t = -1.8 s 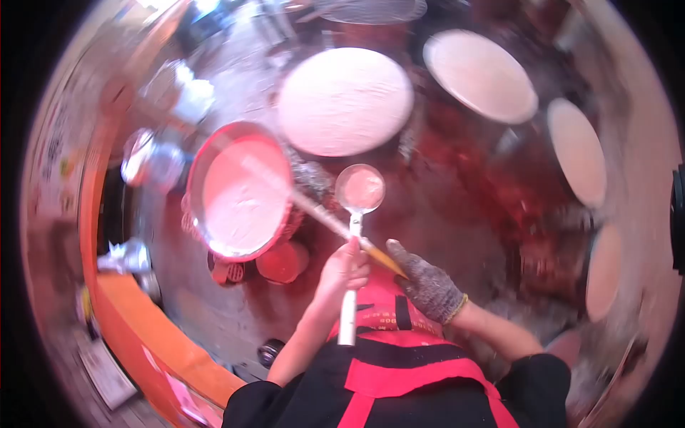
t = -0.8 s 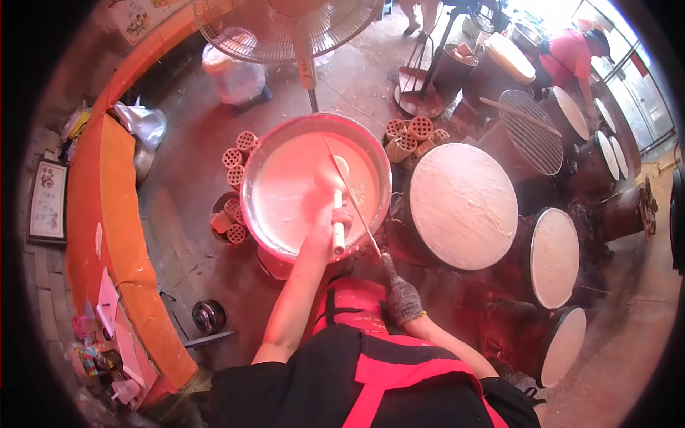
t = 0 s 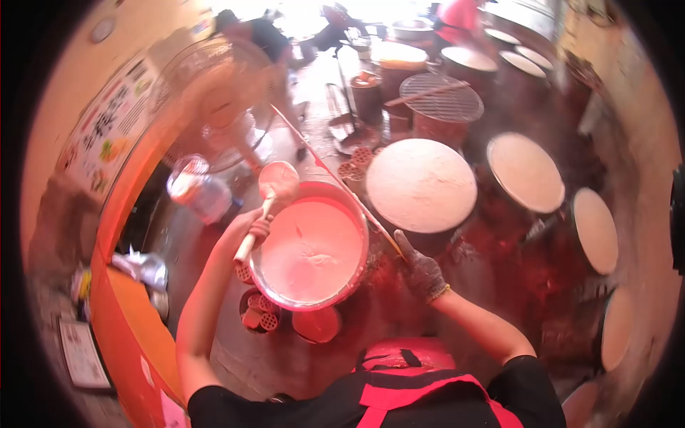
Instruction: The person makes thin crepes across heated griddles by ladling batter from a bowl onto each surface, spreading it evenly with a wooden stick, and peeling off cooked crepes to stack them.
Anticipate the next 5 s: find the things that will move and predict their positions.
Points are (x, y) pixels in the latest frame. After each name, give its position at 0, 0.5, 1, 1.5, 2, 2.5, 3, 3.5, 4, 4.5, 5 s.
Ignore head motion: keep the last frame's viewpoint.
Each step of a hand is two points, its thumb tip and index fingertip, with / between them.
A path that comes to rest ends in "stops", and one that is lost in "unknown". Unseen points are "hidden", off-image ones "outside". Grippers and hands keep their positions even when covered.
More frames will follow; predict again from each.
metal ladle with pale handle: (268, 203) (577, 329) hidden outside (603, 420) (620, 353) (613, 345) (603, 355) (593, 357) (593, 363) (597, 366)
long flat wooden spreading stick: (345, 188) (555, 368) hidden outside outside outside outside (572, 427) outside outside outside
left hand: (262, 209)/(270, 217) (566, 322)/(564, 340) unknown
right hand: (404, 261)/(405, 232) (510, 402)/(508, 398) unknown

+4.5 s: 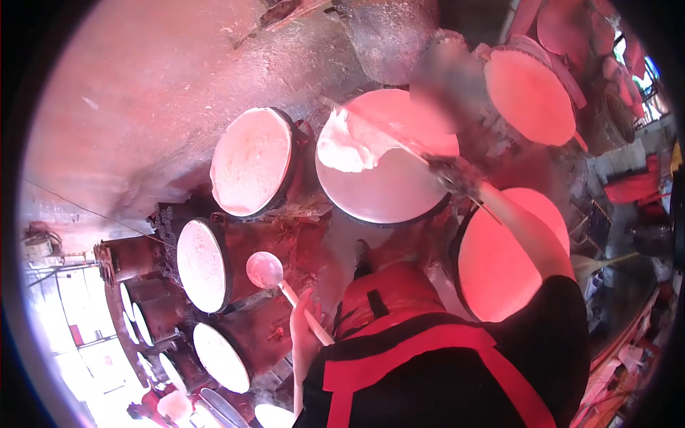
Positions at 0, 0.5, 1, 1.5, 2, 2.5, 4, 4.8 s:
metal ladle with pale handle: (288, 292) (288, 260) (241, 275) (234, 284) (255, 282) (286, 283) (321, 211) (265, 277)
long flat wooden spreading stick: (401, 146) (416, 205) (317, 197) (327, 218) (346, 226) (408, 216) (409, 229) (335, 216)
left hand: (304, 296)/(309, 290) (299, 277)/(302, 268) (249, 292)/(254, 284) (240, 297)/(248, 291) (263, 298)/(270, 291) (297, 301)/(304, 294) (327, 224)/(325, 226) (269, 286)/(270, 288)
right hand: (435, 178)/(421, 172) (429, 234)/(425, 221) (315, 220)/(312, 206) (318, 231)/(329, 220) (354, 245)/(357, 234) (418, 251)/(414, 246) (405, 265)/(414, 252) (359, 260)/(361, 243)

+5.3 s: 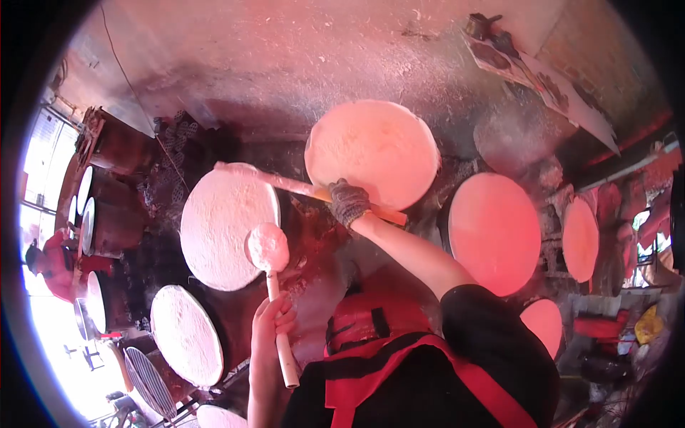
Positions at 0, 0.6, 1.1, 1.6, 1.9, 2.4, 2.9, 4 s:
metal ladle with pale handle: (273, 285) (311, 183) (418, 160) (406, 152) (411, 147) (355, 107) (257, 203) (275, 264)
long flat wooden spreading stick: (305, 188) (609, 134) (603, 284) (587, 280) (501, 214) (406, 184) (405, 196) (401, 176)
thin round cooked crepe: (372, 154) (529, 104) (585, 233) (579, 241) stops
left hand: (280, 297)/(284, 295) (307, 195)/(314, 192) (404, 165)/(420, 156) (401, 172)/(403, 165) (408, 156)/(410, 157) (334, 112)/(336, 111) (269, 214)/(265, 221) (297, 268)/(296, 267)
right hand: (334, 200)/(337, 193) (594, 128)/(592, 135) (600, 276)/(597, 274) (580, 279)/(577, 273) (507, 244)/(495, 238) (390, 210)/(405, 198) (394, 208)/(401, 200) (417, 186)/(407, 177)

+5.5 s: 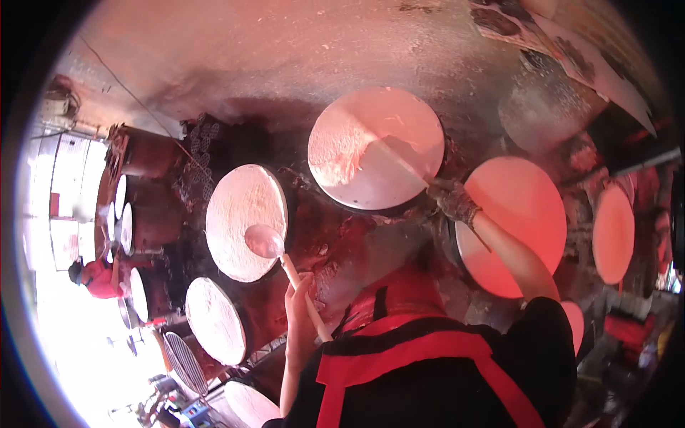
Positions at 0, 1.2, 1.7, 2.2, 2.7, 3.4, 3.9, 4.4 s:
metal ladle with pale handle: (288, 267) (260, 321) (283, 307) (311, 289) (304, 288) (314, 278) (346, 204) (306, 273)
long flat wooden spreading stick: (417, 173) (356, 225) (387, 223) (430, 172) (386, 192) (395, 196) (377, 223) (362, 241)
left hand: (308, 278)/(310, 276) (272, 333)/(276, 331) (299, 319)/(301, 316) (328, 304)/(331, 300) (319, 303)/(322, 301) (322, 291)/(323, 291) (357, 209)/(360, 214) (309, 278)/(314, 276)
right hand: (434, 197)/(425, 188) (354, 231)/(353, 233) (393, 239)/(389, 244) (427, 183)/(426, 181) (393, 209)/(398, 193) (406, 223)/(410, 208) (387, 253)/(388, 244) (392, 263)/(389, 246)

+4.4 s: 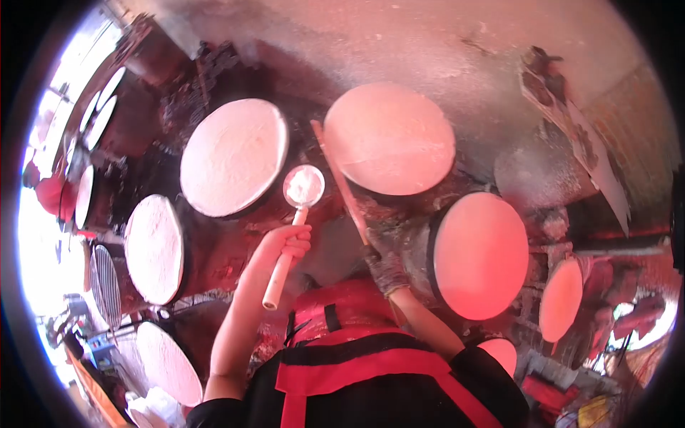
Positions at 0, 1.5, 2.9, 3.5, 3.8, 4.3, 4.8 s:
metal ladle with pale handle: (299, 219) (150, 373) outside outside outside outside outside
long flat wooden spreading stick: (355, 214) (84, 296) (105, 345) outside outside outside (167, 427)
thin round cooked crepe: (154, 248) (146, 241) (102, 294) (105, 289) stops
left hand: (300, 226)/(305, 227) (154, 379)/(152, 372) outside outside outside outside outside
right hand: (376, 245)/(380, 228) (93, 266)/(95, 258) (117, 349)/(122, 347) outside (220, 425)/outside outside (184, 411)/(171, 413)

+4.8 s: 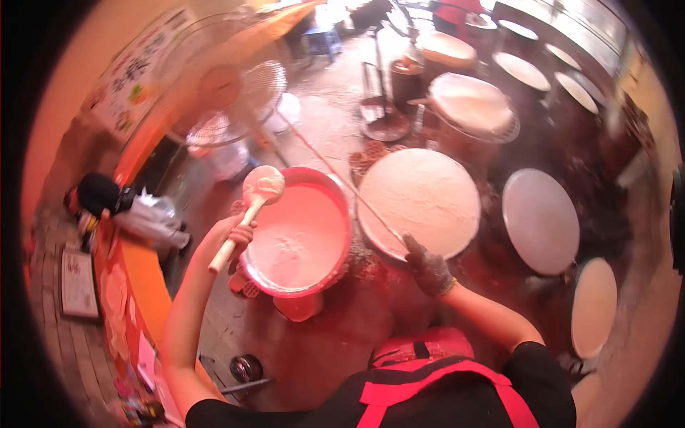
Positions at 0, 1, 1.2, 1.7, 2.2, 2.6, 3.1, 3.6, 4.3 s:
metal ladle with pale handle: (249, 215) (582, 233) (594, 208) (563, 212) (487, 247) (480, 257) (497, 276) (506, 289) (508, 296)
long flat wooden spreading stick: (359, 198) (575, 268) (573, 261) (568, 265) (558, 235) (558, 236) (559, 229) (577, 242) (561, 247)
left hand: (244, 213)/(252, 222) (578, 244)/(577, 233) (593, 222)/(588, 215) (560, 230)/(556, 234) (493, 266)/(491, 269) (486, 275)/(486, 277) (506, 291)/(503, 289) (515, 300)/(512, 300) (517, 310)/(510, 310)
right hand: (410, 259)/(406, 234) (566, 295)/(572, 286) (565, 275)/(572, 267) (563, 272)/(565, 268) (559, 243)/(558, 238) (556, 245)/(557, 239) (559, 242)/(559, 237) (577, 251)/(573, 244) (573, 268)/(569, 257)

